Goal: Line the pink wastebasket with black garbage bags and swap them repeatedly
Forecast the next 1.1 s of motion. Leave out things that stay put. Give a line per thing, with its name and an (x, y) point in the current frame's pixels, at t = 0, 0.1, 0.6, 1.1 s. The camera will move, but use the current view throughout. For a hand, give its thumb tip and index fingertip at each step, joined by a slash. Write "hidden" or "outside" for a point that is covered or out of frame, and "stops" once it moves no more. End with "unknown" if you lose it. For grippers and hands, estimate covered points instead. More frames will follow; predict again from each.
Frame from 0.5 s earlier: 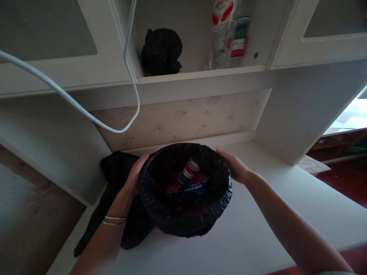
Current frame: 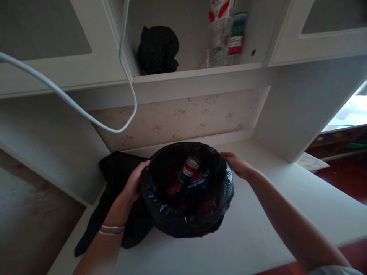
pink plastic wastebasket: (187, 197) (188, 199) (192, 203) (192, 204)
black garbage bag with trash: (187, 189) (188, 192) (192, 199) (192, 198)
left hand: (151, 161)/(157, 165) (150, 163)/(157, 167) (152, 184)/(160, 183) (164, 202)/(163, 191)
right hand: (214, 157)/(216, 160) (213, 165)/(212, 166) (223, 156)/(217, 155) (232, 180)/(221, 178)

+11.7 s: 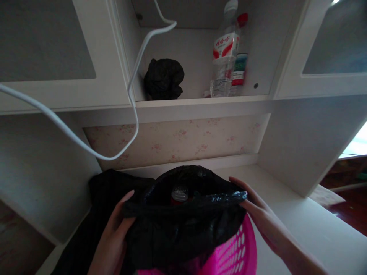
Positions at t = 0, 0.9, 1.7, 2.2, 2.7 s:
pink plastic wastebasket: (209, 252) (194, 239) (204, 245) (196, 235) (188, 226)
black garbage bag with trash: (185, 219) (186, 240) (169, 230) outside (170, 172)
left hand: (134, 203)/(131, 192) outside/(168, 246) outside/(158, 236) unknown
right hand: (232, 193)/(228, 179) (202, 234)/(183, 228) (191, 201)/(188, 207) (184, 218)/(180, 228) (193, 164)/(187, 165)

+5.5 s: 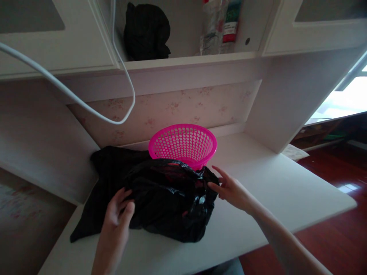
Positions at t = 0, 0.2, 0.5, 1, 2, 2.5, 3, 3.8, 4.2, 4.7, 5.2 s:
black garbage bag with trash: (169, 200) (174, 197) (169, 196) (170, 203) (156, 221) (176, 222) (184, 218) (180, 217) (175, 223) (177, 223) (173, 217)
left hand: (123, 201)/(119, 194) (146, 182)/(143, 184) (101, 183)/(97, 175) unknown
right hand: (209, 183)/(210, 168) (212, 185)/(209, 172) (244, 166)/(245, 157) (269, 174)/(260, 155) (253, 173)/(240, 166) (247, 235)/(226, 199) (196, 192)/(185, 184) (202, 253)/(193, 194) (196, 190)/(186, 187) (179, 188)/(188, 189) (179, 213)/(175, 212)

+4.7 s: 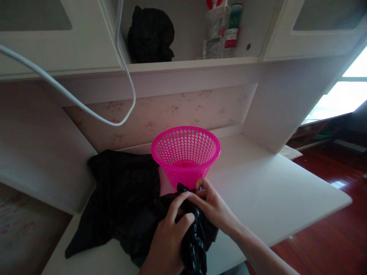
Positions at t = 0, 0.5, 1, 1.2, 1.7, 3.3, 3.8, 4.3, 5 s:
black garbage bag with trash: (186, 229) (180, 224) (181, 225) (182, 226) (183, 230) (229, 225) (281, 172) (257, 162) (261, 164)
empty black garbage bag: (119, 199) (119, 199) (119, 199) (119, 199) (119, 199) (119, 199) (119, 199) (119, 199) (127, 221)
left hand: (186, 226)/(193, 218) (182, 205)/(179, 200) (184, 200)/(184, 198) (185, 204)/(189, 202) (177, 197)/(177, 202) (202, 245)/(197, 214) (192, 229)/(195, 220) (152, 206)/(147, 197) (158, 239)/(161, 234)
right hand: (187, 192)/(194, 193) (187, 218)/(182, 218) (188, 235)/(189, 202) (190, 253)/(185, 201) (201, 214)/(207, 228) (243, 212)/(228, 215) (279, 154)/(284, 155) (248, 143)/(263, 138) (188, 207)/(188, 202)

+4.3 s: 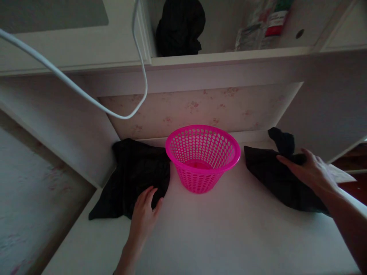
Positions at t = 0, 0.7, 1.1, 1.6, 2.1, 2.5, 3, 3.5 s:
empty black garbage bag: (135, 177) (136, 205) (135, 218) (145, 209) (161, 216) (171, 232) (202, 213) (220, 212)
left hand: (160, 197)/(156, 188) (162, 229)/(165, 225) (172, 274)/outside (177, 258)/(190, 255) (163, 234)/(168, 231) (145, 187)/(145, 181) (122, 169)/(117, 169) (120, 173)/(108, 158)
right hand: (277, 153)/(298, 150) (194, 208)/(195, 202) (154, 204)/(154, 200) (187, 206)/(180, 188) (214, 220)/(208, 219) (231, 234)/(224, 226) (262, 202)/(255, 193) (285, 197)/(275, 189)

